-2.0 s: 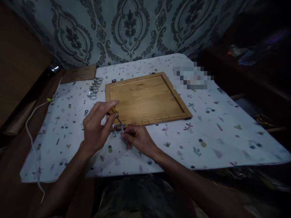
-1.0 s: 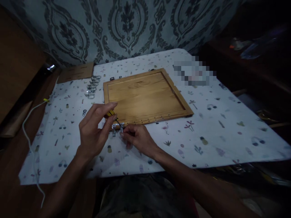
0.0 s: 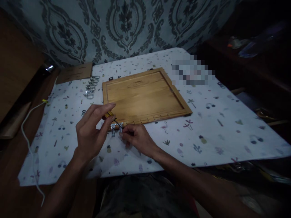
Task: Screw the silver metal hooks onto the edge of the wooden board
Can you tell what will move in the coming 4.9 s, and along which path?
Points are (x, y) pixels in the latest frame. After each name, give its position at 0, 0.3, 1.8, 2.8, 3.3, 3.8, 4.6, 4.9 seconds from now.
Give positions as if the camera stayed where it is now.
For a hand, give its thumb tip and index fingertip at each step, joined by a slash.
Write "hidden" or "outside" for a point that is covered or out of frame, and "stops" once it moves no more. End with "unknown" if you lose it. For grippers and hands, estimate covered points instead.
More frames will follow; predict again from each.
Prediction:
left hand: (112, 115)/(116, 106) (112, 118)/(121, 110) (116, 116)/(115, 107) (118, 115)/(119, 105) (111, 113)/(110, 101) (114, 113)/(114, 103) (112, 114)/(115, 102) (116, 114)/(115, 104)

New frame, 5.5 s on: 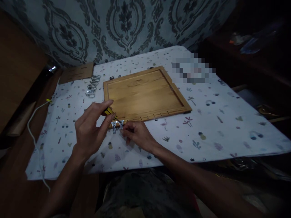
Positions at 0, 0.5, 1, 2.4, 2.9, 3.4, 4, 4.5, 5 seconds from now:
left hand: (112, 112)/(115, 102) (113, 113)/(117, 103) (116, 115)/(120, 104) (116, 115)/(120, 104) (113, 116)/(117, 104) (115, 120)/(117, 108) (113, 116)/(118, 104) (112, 113)/(115, 103) (113, 113)/(117, 102)

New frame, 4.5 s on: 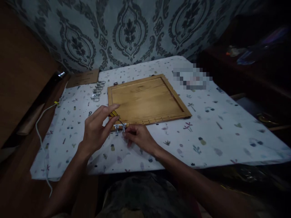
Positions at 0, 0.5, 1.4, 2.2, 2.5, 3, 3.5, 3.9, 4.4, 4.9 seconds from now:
left hand: (117, 115)/(121, 106) (118, 115)/(122, 106) (120, 116)/(123, 107) (117, 117)/(120, 108) (118, 117)/(122, 108) (119, 118)/(122, 109) (118, 118)/(125, 109) (119, 116)/(124, 109) (120, 116)/(126, 111) (120, 116)/(116, 104)

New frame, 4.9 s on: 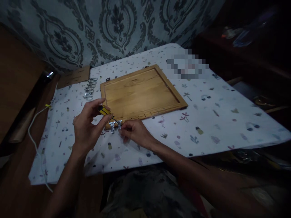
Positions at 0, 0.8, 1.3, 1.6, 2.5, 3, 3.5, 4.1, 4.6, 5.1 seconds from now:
yellow and black screwdriver: (106, 113) (107, 113) (106, 113) (105, 113) (114, 108) (113, 109) (113, 110) (118, 108) (117, 109) (114, 110)
left hand: (112, 113)/(106, 101) (111, 115)/(108, 103) (111, 114)/(108, 105) (111, 115)/(108, 105) (125, 132)/(118, 121) (122, 130)/(119, 122) stops
right hand: (120, 132)/(122, 134) (120, 131)/(122, 134) (121, 123)/(125, 129) (112, 120)/(106, 100) (111, 115)/(108, 103) (109, 116)/(107, 102) (108, 113)/(115, 115) (112, 110)/(119, 110) (111, 111)/(117, 111) (110, 114)/(108, 106)

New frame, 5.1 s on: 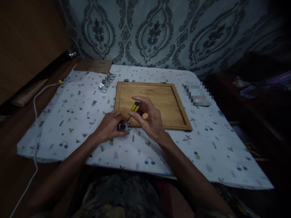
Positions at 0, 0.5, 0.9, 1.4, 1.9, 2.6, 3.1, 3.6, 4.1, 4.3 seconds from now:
yellow and black screwdriver: (135, 110) (133, 109) (136, 111) (139, 108) (138, 109) (135, 110) (136, 109) (136, 111) (136, 111) (143, 107)
right hand: (129, 111)/(130, 104) (127, 108)/(133, 113) (131, 110)/(133, 113) (137, 106)/(136, 111) (134, 108)/(135, 112) (131, 108)/(136, 113) (133, 109)/(132, 111) (127, 110)/(138, 115) (130, 110)/(133, 112) (138, 106)/(139, 111)

